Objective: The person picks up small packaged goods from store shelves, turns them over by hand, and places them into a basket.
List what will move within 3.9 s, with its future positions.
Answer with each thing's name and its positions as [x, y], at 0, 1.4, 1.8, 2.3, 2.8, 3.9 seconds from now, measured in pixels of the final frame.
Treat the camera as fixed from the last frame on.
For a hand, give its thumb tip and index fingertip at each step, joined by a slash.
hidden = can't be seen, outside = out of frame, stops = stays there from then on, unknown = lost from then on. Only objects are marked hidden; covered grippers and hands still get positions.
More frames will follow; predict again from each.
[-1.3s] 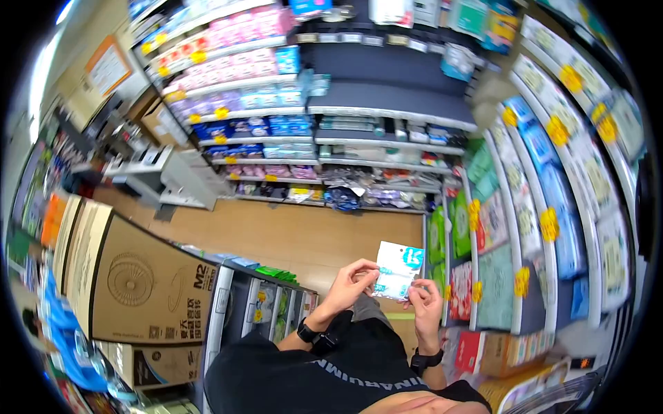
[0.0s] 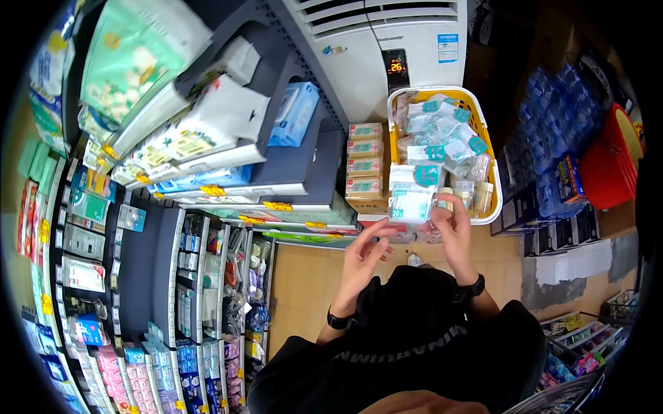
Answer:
white and teal floss pick packet: [412, 194] [421, 154] [391, 188] hidden hidden hidden
left hand: [386, 240]/[386, 220] [386, 209]/[388, 198] [318, 274]/[322, 263] [262, 368]/[262, 358] [256, 392]/[255, 384] [191, 349]/[192, 345]
right hand: [435, 212]/[436, 198] [431, 181]/[423, 168] [353, 249]/[342, 232] [268, 349]/[256, 334] [251, 378]/[241, 368] [185, 326]/[180, 320]

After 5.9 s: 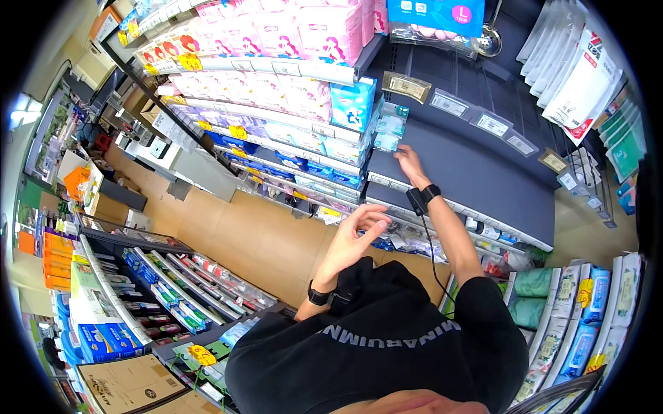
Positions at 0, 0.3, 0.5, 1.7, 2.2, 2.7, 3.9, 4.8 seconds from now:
white and teal floss pick packet: [388, 135] [388, 135] [388, 136] [435, 211] [453, 264] [461, 328] [443, 376] [441, 381]
left hand: [384, 225]/[385, 209] [378, 222]/[380, 208] [374, 216]/[375, 204] [414, 215]/[415, 208] [431, 266]/[434, 261] [440, 330]/[443, 325] [422, 374]/[427, 369] [430, 387]/[439, 369]
right hand: [395, 153]/[397, 147] [393, 148]/[394, 142] [395, 149]/[395, 145] [451, 237]/[456, 222] [465, 277]/[463, 270] [472, 334]/[470, 329] [453, 380]/[452, 375] [432, 388]/[446, 374]

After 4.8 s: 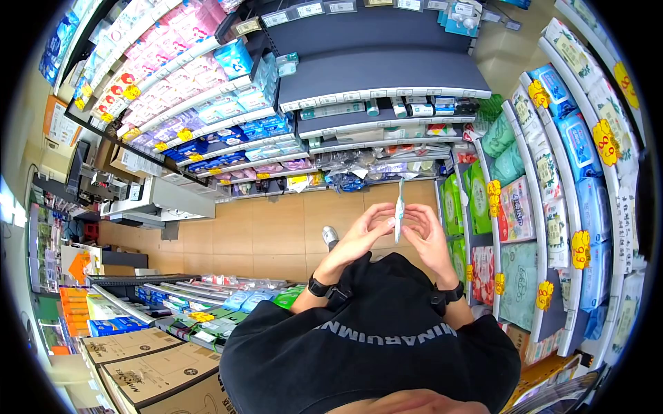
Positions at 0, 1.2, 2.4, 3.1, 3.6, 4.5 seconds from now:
white and teal floss pick packet: [400, 210] [399, 215] [392, 215] [397, 211] [400, 218] [396, 234]
left hand: [391, 221]/[395, 205] [380, 225]/[381, 218] [373, 221]/[373, 221] [374, 223]/[377, 219] [388, 232]/[388, 213] [384, 243]/[382, 238]
right hand: [402, 229]/[409, 208] [418, 228]/[417, 215] [409, 229]/[411, 215] [410, 228]/[420, 207] [402, 238]/[408, 219] [419, 240]/[412, 238]

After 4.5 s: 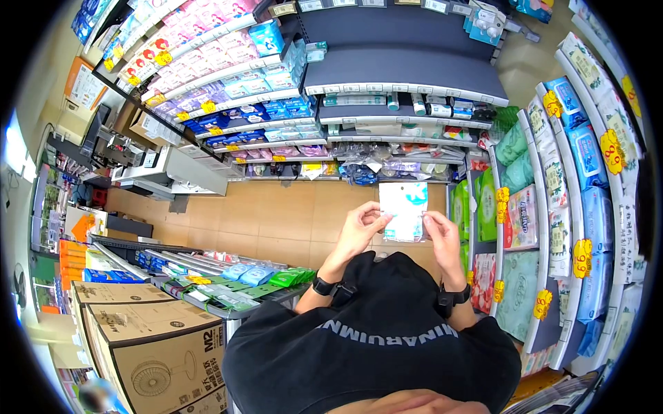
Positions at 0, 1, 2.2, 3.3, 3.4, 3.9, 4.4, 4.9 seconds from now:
white and teal floss pick packet: [403, 211] [419, 308] [476, 404] outside outside stops
left hand: [391, 218]/[389, 214] [402, 315]/[402, 309] [472, 403]/[472, 399] outside stops

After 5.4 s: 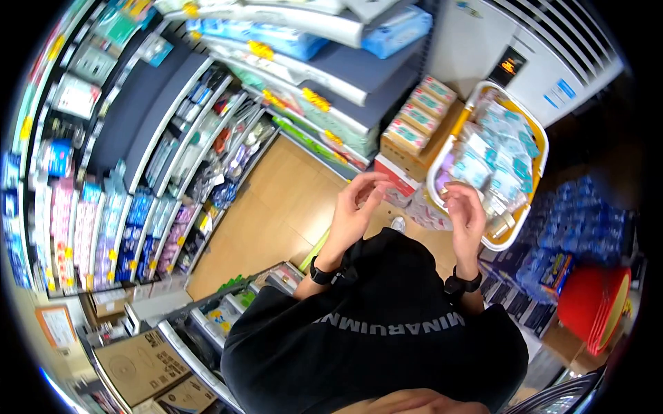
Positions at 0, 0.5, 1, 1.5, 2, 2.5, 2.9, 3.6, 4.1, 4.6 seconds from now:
left hand: [383, 188]/[387, 178] [241, 248]/[244, 239] [201, 275]/[203, 268] [166, 244]/[168, 240] [148, 205]/[151, 202] [142, 202]/[145, 200] [130, 192]/[132, 193] [135, 174]/[127, 173] stops
right hand: [449, 201]/[449, 189] [279, 242]/[272, 231] [218, 268]/[207, 259] [174, 228]/[167, 225] [154, 185]/[150, 185] [141, 186]/[139, 187] [122, 187]/[121, 187] [118, 181]/[117, 179] [122, 175]/[121, 168] [126, 176]/[125, 171]

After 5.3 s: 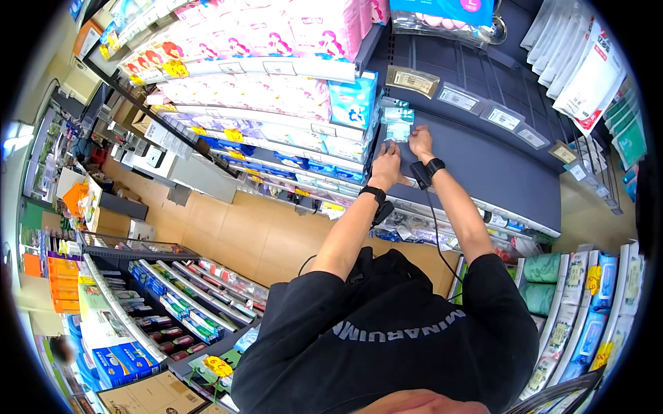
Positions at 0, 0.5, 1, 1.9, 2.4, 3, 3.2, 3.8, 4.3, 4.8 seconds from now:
white and teal floss pick packet: [398, 125] [411, 125] [440, 161] [483, 307] [473, 359] [473, 377] [475, 378] [472, 380] [465, 388] [473, 379]
left hand: [407, 185]/[395, 145] [406, 186]/[395, 146] [406, 186]/[396, 147] [471, 311]/[472, 303] [461, 363]/[463, 357] [461, 380]/[463, 376] [463, 382]/[465, 378] [464, 388]/[467, 377] [468, 400]/[472, 374] [462, 387]/[464, 375]
right hand: [408, 135]/[416, 129] [419, 139]/[421, 134] [451, 183]/[450, 176] [490, 326]/[494, 316] [483, 372]/[488, 361] [480, 390]/[487, 382] [481, 391]/[488, 383] [471, 394]/[482, 383] [465, 401]/[472, 387] [484, 393]/[484, 387]

